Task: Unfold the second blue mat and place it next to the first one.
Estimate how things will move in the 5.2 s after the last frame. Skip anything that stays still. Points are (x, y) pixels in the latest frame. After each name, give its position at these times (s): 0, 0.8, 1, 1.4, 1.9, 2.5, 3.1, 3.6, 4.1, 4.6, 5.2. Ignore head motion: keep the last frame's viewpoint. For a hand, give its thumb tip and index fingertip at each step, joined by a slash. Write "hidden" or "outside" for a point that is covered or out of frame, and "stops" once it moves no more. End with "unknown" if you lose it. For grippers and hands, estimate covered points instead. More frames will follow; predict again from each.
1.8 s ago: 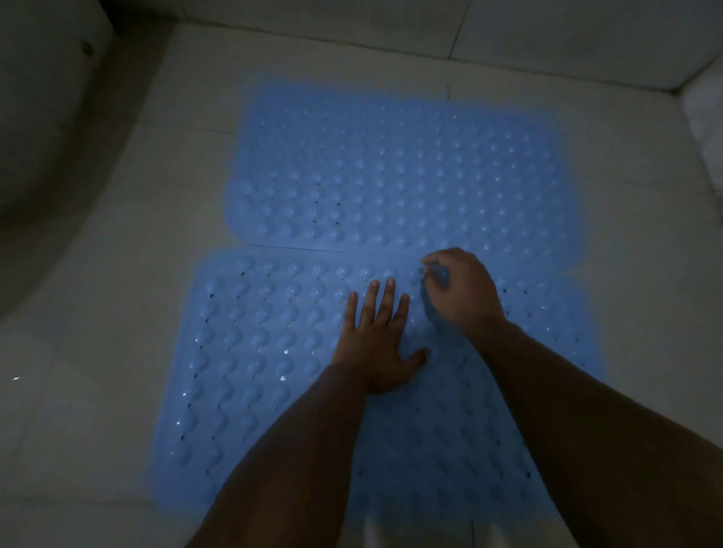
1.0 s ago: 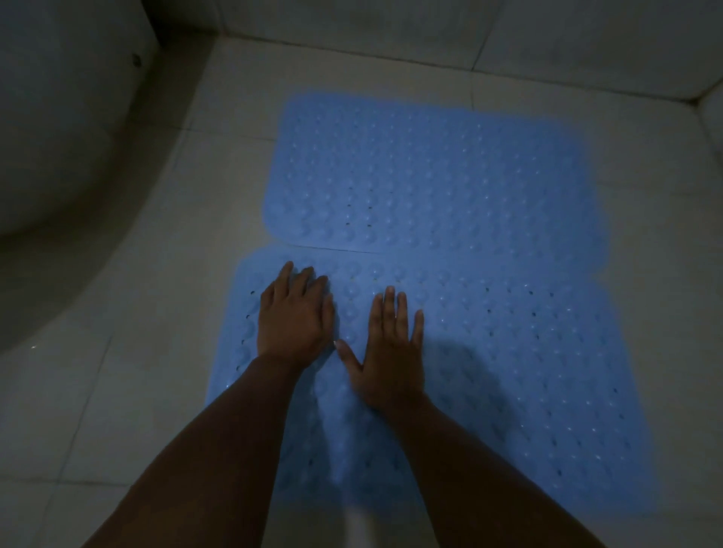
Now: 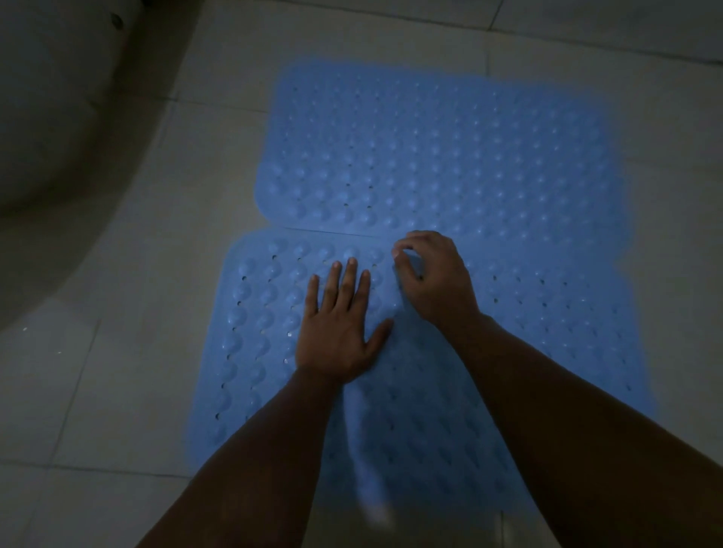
left hand: (387, 320)/(362, 273) (255, 298)/(248, 266) (243, 294)/(234, 264) (247, 272)/(239, 245) (323, 319)/(292, 267) (311, 292)/(281, 251) (294, 324)/(265, 274) (241, 289)/(244, 268) (241, 311)/(239, 281) (248, 301)/(247, 273) (390, 349)/(371, 300)
right hand: (400, 250)/(400, 249) (275, 316)/(306, 275) (261, 326)/(306, 277) (269, 307)/(304, 270) (316, 261)/(318, 247) (323, 256)/(321, 246) (327, 252)/(325, 246) (287, 299)/(294, 280) (266, 343)/(301, 294) (275, 307)/(291, 291) (396, 270)/(397, 271)

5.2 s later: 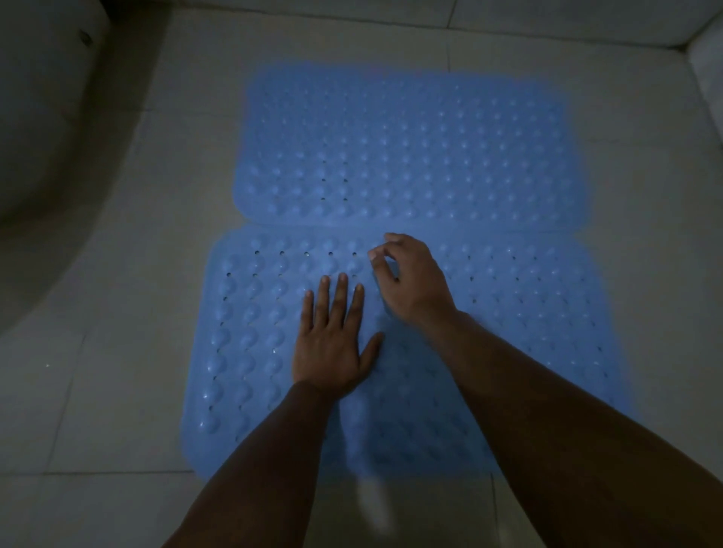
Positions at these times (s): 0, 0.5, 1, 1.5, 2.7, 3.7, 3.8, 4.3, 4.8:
left hand: (375, 332)/(354, 288) (380, 320)/(361, 284) (345, 303)/(342, 273) (337, 285)/(331, 256) (461, 318)/(452, 283) (446, 296)/(435, 267) (456, 293)/(443, 264) (535, 344)/(522, 302) (538, 334)/(526, 301)
right hand: (374, 254)/(376, 257) (379, 251)/(385, 261) (360, 329)/(387, 285) (355, 313)/(380, 280) (490, 260)/(485, 267) (456, 317)/(470, 291) (486, 284)/(487, 285) (569, 259)/(559, 267) (580, 270)/(579, 291)

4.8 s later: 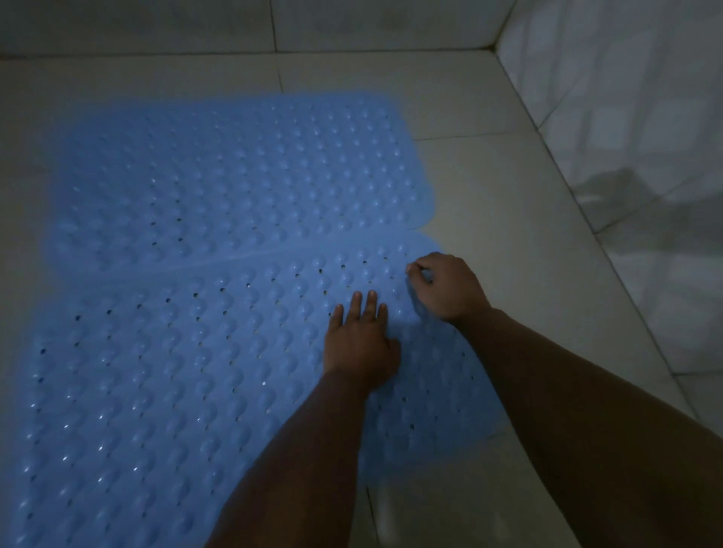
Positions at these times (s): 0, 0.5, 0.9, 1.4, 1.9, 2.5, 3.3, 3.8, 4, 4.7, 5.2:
left hand: (389, 335)/(381, 304) (367, 332)/(361, 303) (353, 321)/(352, 289) (366, 318)/(362, 288) (379, 317)/(375, 292) (375, 322)/(372, 294) (452, 378)/(427, 329) (458, 381)/(431, 331) (399, 345)/(398, 325) (323, 348)/(316, 310) (363, 373)/(354, 331)
right hand: (411, 266)/(419, 285) (371, 339)/(399, 295) (365, 345)/(396, 292) (413, 328)/(431, 292) (402, 348)/(432, 301) (411, 375)/(440, 323) (445, 298)/(450, 280) (448, 299)/(450, 291) (434, 309)/(430, 302) (326, 406)/(366, 337) (376, 311)/(375, 304)

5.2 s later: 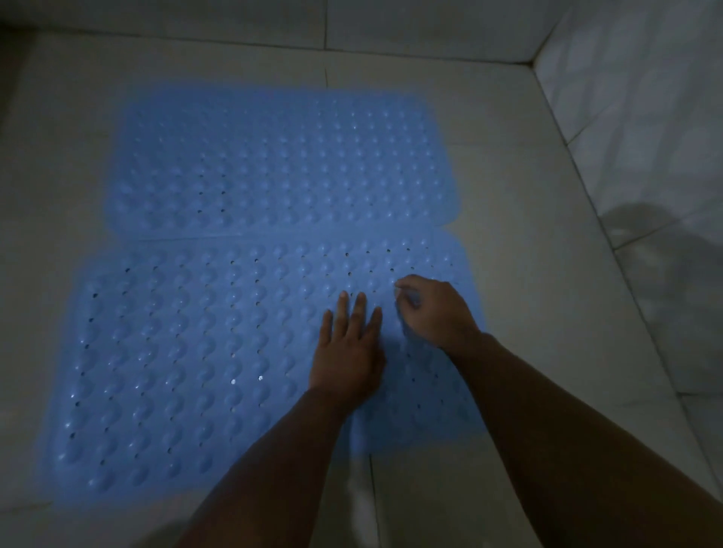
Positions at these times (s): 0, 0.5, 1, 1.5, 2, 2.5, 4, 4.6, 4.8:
left hand: (378, 349)/(373, 312) (408, 371)/(379, 314) (309, 338)/(305, 312) (254, 336)/(250, 299) (297, 344)/(294, 309) (335, 366)/(314, 317) (186, 340)/(187, 312) (259, 367)/(236, 321) (264, 372)/(238, 321)
right hand: (397, 293)/(396, 288) (401, 281)/(399, 278) (331, 330)/(343, 310) (300, 362)/(331, 319) (322, 291)/(328, 291) (332, 278)/(333, 278) (224, 340)/(250, 330) (262, 294)/(266, 297) (267, 289)/(271, 293)

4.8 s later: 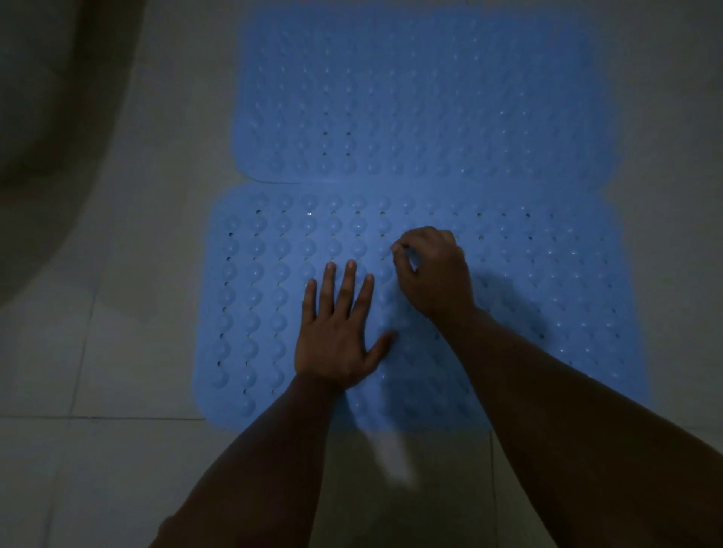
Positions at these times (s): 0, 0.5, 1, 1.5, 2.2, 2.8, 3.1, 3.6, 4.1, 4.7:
left hand: (390, 331)/(365, 276) (282, 298)/(279, 266) (237, 298)/(230, 267) (263, 303)/(259, 267) (320, 334)/(283, 281) (283, 346)/(252, 293) (282, 341)/(249, 293) (231, 327)/(234, 295) (216, 309)/(213, 276) (294, 331)/(292, 296)
right hand: (401, 247)/(402, 250) (335, 283)/(332, 270) (263, 341)/(302, 287) (288, 276)/(297, 266) (328, 257)/(321, 250) (312, 256)/(307, 249) (306, 266)/(302, 261) (270, 318)/(278, 295) (244, 358)/(281, 306) (331, 285)/(326, 276)

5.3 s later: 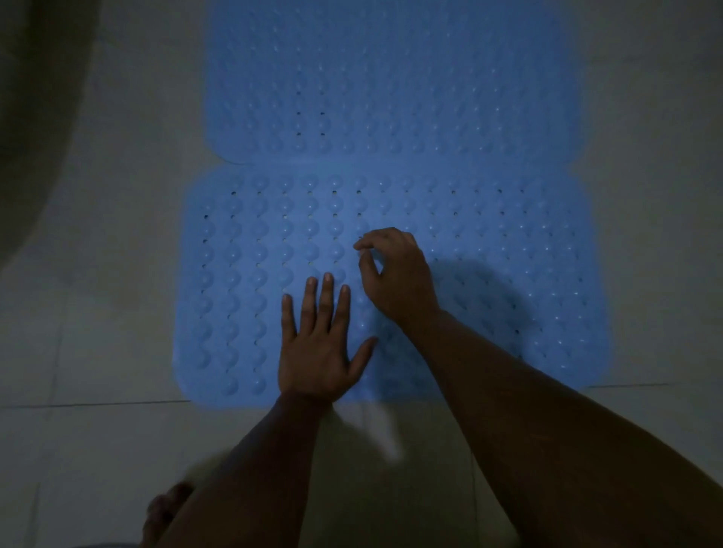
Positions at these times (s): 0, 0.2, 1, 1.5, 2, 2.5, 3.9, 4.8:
left hand: (369, 338)/(339, 288) (367, 334)/(341, 287) (337, 288)/(327, 260) (408, 301)/(399, 270) (484, 345)/(463, 296) (474, 315)/(463, 288) (579, 357)/(560, 304) (518, 309)/(520, 276)
right hand: (368, 253)/(359, 248) (378, 259)/(371, 254) (362, 334)/(384, 294) (461, 258)/(451, 251) (520, 252)/(508, 241) (506, 306)/(504, 282) (602, 260)/(590, 262) (537, 329)/(579, 293)

